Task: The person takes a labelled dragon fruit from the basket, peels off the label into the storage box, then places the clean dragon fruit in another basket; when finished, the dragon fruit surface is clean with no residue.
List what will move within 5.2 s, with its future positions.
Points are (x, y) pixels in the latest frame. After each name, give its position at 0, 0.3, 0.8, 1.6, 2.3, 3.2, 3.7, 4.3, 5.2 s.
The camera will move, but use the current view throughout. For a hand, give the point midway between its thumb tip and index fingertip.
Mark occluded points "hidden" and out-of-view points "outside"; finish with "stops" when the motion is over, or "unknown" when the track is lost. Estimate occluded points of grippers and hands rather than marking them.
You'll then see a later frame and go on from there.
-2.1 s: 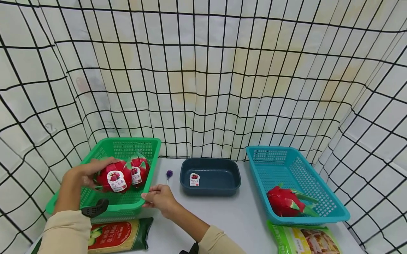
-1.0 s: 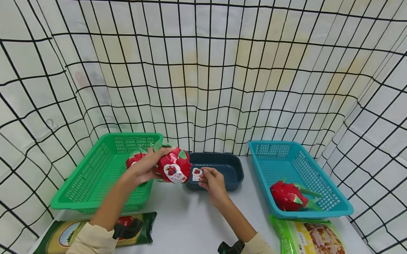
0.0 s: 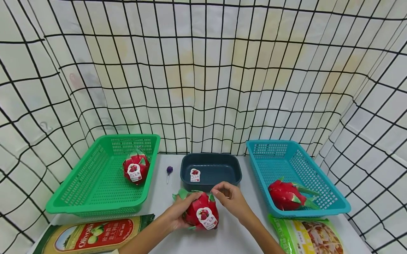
white fruit label sticker: (207, 218) (206, 216) (207, 212) (207, 213) (207, 214) (208, 218) (213, 221) (215, 193) (209, 172)
right hand: (204, 190) (202, 198) (200, 199) (199, 201) (198, 202) (200, 207) (206, 207) (209, 182) (205, 166)

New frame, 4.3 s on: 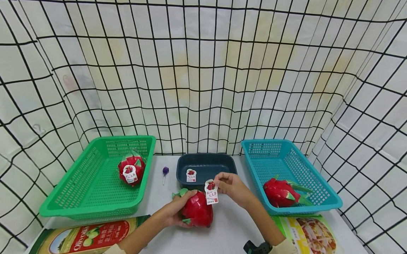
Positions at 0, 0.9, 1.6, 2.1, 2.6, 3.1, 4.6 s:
white fruit label sticker: (211, 192) (205, 171) (208, 175) stops
right hand: (205, 181) (201, 166) (204, 171) stops

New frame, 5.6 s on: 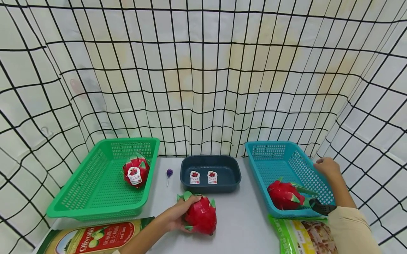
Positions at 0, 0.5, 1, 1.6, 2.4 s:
red dragon fruit: (201, 215) (202, 229) (232, 221) (271, 170) (278, 162)
left hand: (188, 200) (191, 211) (222, 198) (254, 155) (260, 150)

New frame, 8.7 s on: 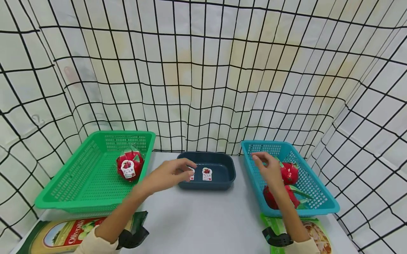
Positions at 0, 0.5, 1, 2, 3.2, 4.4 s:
red dragon fruit: (130, 165) (130, 165) (130, 165) (130, 165) (130, 162) (155, 157)
white fruit label sticker: (128, 169) (128, 169) (128, 169) (129, 169) (131, 162) (155, 160)
left hand: (187, 170) (133, 129) (116, 135) (120, 154) (122, 155) (144, 148)
right hand: (245, 155) (166, 178) (135, 184) (133, 184) (133, 185) (170, 171)

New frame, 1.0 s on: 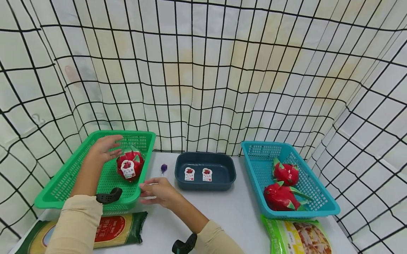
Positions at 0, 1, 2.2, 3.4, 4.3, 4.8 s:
red dragon fruit: (130, 165) (131, 165) (130, 162) (155, 157) (197, 207) (200, 211)
white fruit label sticker: (128, 169) (129, 169) (131, 162) (156, 161) (201, 215) (205, 217)
left hand: (116, 135) (120, 154) (122, 155) (144, 148) (179, 194) (181, 198)
right hand: (135, 184) (133, 184) (133, 185) (170, 171) (202, 189) (198, 201)

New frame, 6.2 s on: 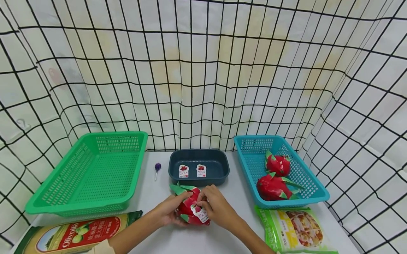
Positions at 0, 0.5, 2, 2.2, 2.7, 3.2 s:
white fruit label sticker: (200, 212) (200, 214) (204, 227) (214, 239) (214, 177) (216, 168)
right hand: (191, 202) (189, 205) (201, 224) (203, 227) (204, 168) (210, 162)

